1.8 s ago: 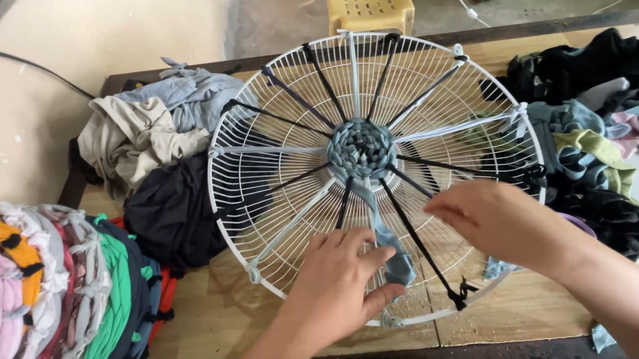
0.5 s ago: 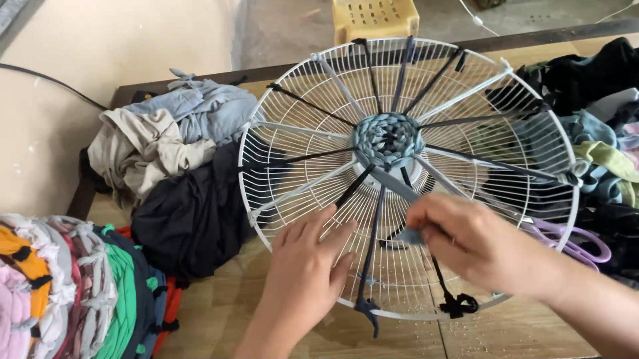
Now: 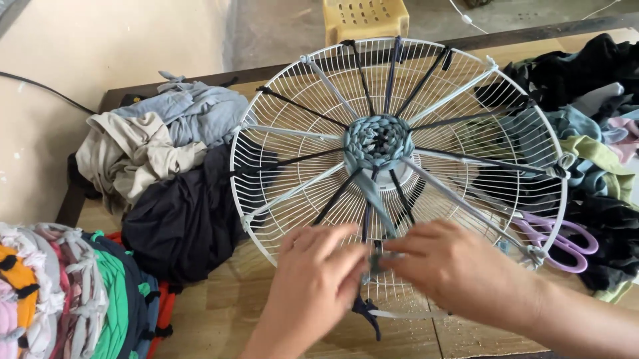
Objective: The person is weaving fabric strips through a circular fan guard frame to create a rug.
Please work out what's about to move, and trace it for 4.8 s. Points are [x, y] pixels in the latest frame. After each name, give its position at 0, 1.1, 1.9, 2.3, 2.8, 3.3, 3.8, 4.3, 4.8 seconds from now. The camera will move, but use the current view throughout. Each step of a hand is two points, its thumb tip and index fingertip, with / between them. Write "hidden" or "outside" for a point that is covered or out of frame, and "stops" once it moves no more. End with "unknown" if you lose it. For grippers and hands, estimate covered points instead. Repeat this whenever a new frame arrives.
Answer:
white wire fan guard with woven fabric: [387, 160] [379, 164] [393, 168] [398, 164] [397, 167] [397, 180] [380, 167] [380, 158] [381, 160]
blue-gray working fabric strip: [377, 209] [413, 192] [384, 205] [381, 197] [399, 184] [409, 183] [385, 160] [400, 169] [404, 168]
left hand: [365, 269]/[362, 250] [362, 263]/[350, 253] [392, 302]/[385, 274] [405, 303]/[393, 273] [361, 308]/[355, 286] [411, 192]/[401, 166] [391, 164]/[398, 159] [403, 183]/[396, 179] [397, 175]/[398, 169]
right hand: [418, 262]/[391, 249] [475, 184]/[466, 175] [411, 287]/[408, 274] [404, 224]/[392, 191] [426, 191]/[431, 188] [417, 192]/[417, 184] [427, 129]/[420, 122] [419, 176]/[411, 170] [415, 183]/[419, 184]

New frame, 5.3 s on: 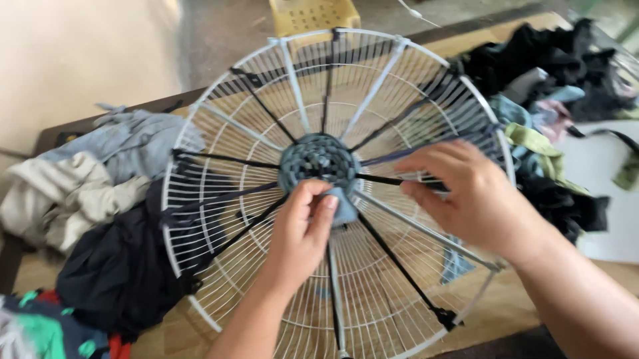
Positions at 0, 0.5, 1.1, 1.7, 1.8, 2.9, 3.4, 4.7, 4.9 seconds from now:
blue-gray working fabric strip: [339, 205] [346, 162] [357, 167] [346, 175] stops
long wide blue fabric strip: hidden [504, 109] [490, 106] [427, 109] [335, 141] [291, 214] [400, 184] [392, 193] [390, 190]
left hand: [333, 198]/[331, 195] [342, 155]/[334, 151] [355, 131]/[345, 111] [382, 86]/[404, 79] [263, 73]/[283, 66] [182, 171]/[187, 157] [356, 206]/[366, 187] [378, 256]/[408, 231] [375, 254]/[385, 238]
right hand: [405, 186]/[400, 166] [483, 167]/[485, 139] [518, 98]/[522, 94] [465, 29]/[451, 14] [450, 124]/[445, 76] [438, 155]/[437, 140] [394, 227]/[376, 224] [409, 241]/[403, 231] [412, 233]/[416, 228]

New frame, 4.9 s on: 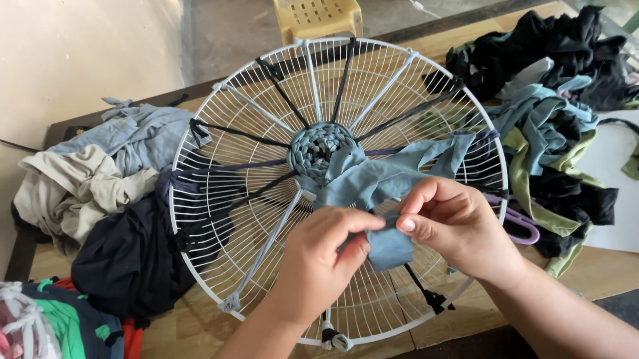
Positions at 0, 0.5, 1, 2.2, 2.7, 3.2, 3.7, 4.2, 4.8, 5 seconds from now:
long wide blue fabric strip: [384, 179] [379, 177] [377, 176] [376, 189] [376, 196] [371, 198] [367, 197] [366, 195] [351, 202] [349, 203]
purple-handled scissors: [501, 215] [501, 215] [501, 215] [600, 118] [459, 117] [385, 222] [370, 248] [380, 251] [381, 258] [381, 262]
light green fabric strip: [523, 184] [523, 184] [523, 184] [525, 159] [422, 208] [464, 185] stops
left hand: [370, 241]/[379, 225] [366, 229]/[363, 204] [378, 233]/[365, 232] [347, 210]/[350, 201] [355, 226]/[366, 221] [316, 197]/[327, 191] [296, 188]/[301, 195] [300, 191]/[306, 194] [294, 201]/[278, 153] [304, 219]/[277, 146]
right hand: [407, 222]/[411, 218] [389, 226]/[387, 218] [466, 176]/[461, 167] [557, 162]/[551, 146] [460, 168]/[433, 166] [403, 271]/[387, 240] [398, 314]/[380, 266] [394, 292]/[395, 279] [402, 303]/[409, 288] [400, 305]/[405, 291]

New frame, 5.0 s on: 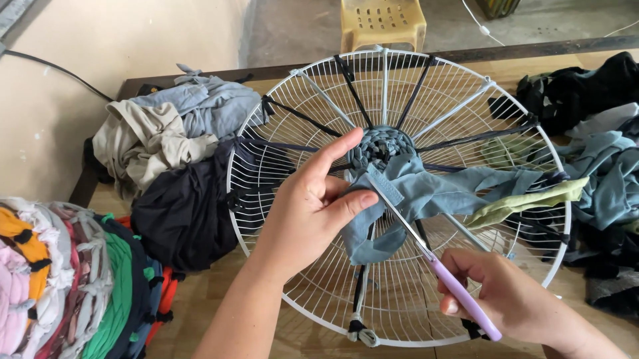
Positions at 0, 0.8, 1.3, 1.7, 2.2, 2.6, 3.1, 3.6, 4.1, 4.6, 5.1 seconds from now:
long wide blue fabric strip: [421, 193] [423, 197] [421, 200] [422, 199] [420, 198] [423, 198] [417, 195] [416, 197] [424, 192] [415, 200] [414, 208]
purple-handled scissors: [432, 259] [433, 262] [432, 261] [435, 263] [437, 267] [439, 278] [437, 282] [438, 286] [483, 180] [468, 224] [475, 179]
small blue fabric offcut: hidden hidden hidden hidden hidden hidden hidden hidden [426, 248] [449, 353] outside
left hand: [375, 201]/[360, 130] [372, 208]/[359, 146] [362, 197]/[345, 146] [361, 200]/[347, 154] [364, 219]/[350, 161] [369, 241]/[382, 208] [382, 249]/[385, 234] [385, 264]/[392, 251] [425, 259]/[424, 219] [397, 224]/[394, 187] [407, 233]/[390, 202]
right hand: [438, 307]/[444, 295] [440, 308]/[443, 294] [439, 310]/[444, 298] [438, 310]/[443, 297] [442, 315]/[445, 298] [443, 320]/[460, 310] [449, 330]/[447, 307] [450, 335]/[450, 311] [441, 249]/[441, 225] [476, 302]/[456, 267] [425, 239]/[433, 215]

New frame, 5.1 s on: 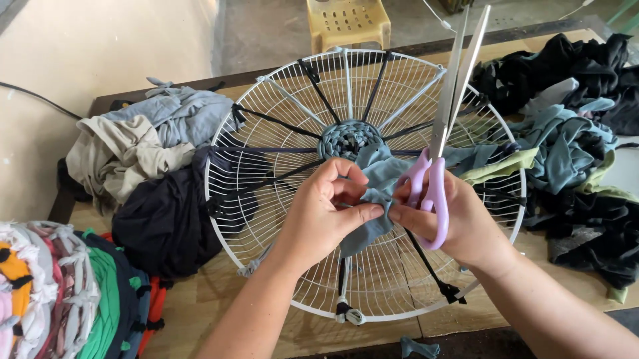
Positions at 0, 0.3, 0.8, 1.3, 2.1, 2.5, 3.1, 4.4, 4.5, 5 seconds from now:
long wide blue fabric strip: [384, 189] [382, 194] [384, 194] [393, 176] [397, 172] [398, 166] [371, 183] [376, 174] [378, 170] [439, 149]
purple-handled scissors: [435, 158] [440, 153] [457, 154] [462, 161] [462, 163] [456, 166] [403, 173] [469, 104] [501, 94] [507, 107]
left hand: [379, 212]/[362, 185] [377, 216]/[360, 187] [379, 208]/[366, 185] [384, 205]/[371, 189] [390, 210]/[379, 183] [391, 208]/[394, 173] [338, 170]/[321, 159] [332, 173]/[306, 161] [344, 179]/[320, 163] [446, 171]/[425, 157]
right hand: [397, 217]/[403, 194] [406, 215]/[413, 195] [412, 211]/[408, 186] [404, 214]/[414, 194] [406, 212]/[415, 194] [404, 213]/[410, 196] [398, 221]/[413, 195] [460, 153]/[482, 138] [497, 138]/[518, 130] [515, 142]/[505, 114]

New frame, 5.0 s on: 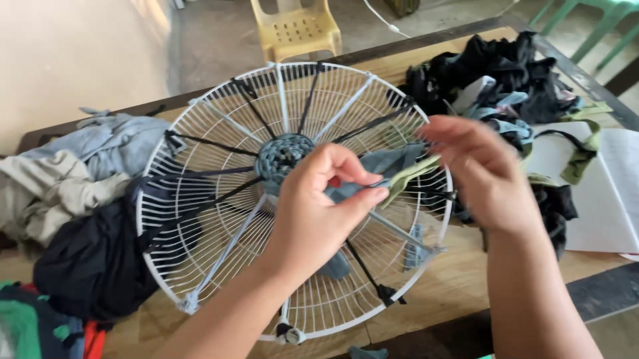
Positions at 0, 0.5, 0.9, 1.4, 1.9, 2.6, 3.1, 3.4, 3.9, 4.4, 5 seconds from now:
blue-gray working fabric strip: [299, 173] [299, 173] [299, 173] [307, 175] [304, 195] [297, 218] [301, 211] [299, 213] [304, 208] [300, 205] [300, 204]
long wide blue fabric strip: [371, 170] [360, 183] [364, 196] [404, 220] [405, 219] [402, 212] [406, 210] [410, 203] [398, 203] [409, 197] [412, 203]
purple-handled scissors: [445, 115] [452, 127] [457, 137] stops
left hand: [382, 191]/[359, 179] [312, 242]/[289, 241] [299, 234]/[296, 233] [307, 201]/[310, 198] [307, 211]/[304, 193] [299, 218]/[300, 209] [313, 226]/[311, 215] [311, 220]/[301, 214] [315, 218]/[311, 210] [317, 222]/[310, 209] [318, 221]/[307, 217]
right hand: [449, 154]/[436, 126] [451, 105]/[441, 101] [344, 149]/[347, 144] [330, 157]/[336, 150] [324, 196]/[328, 190] [326, 205]/[325, 195] [329, 204]/[318, 197] [318, 227]/[311, 211] [335, 208]/[329, 221] [329, 214]/[326, 218] [328, 209]/[328, 219]

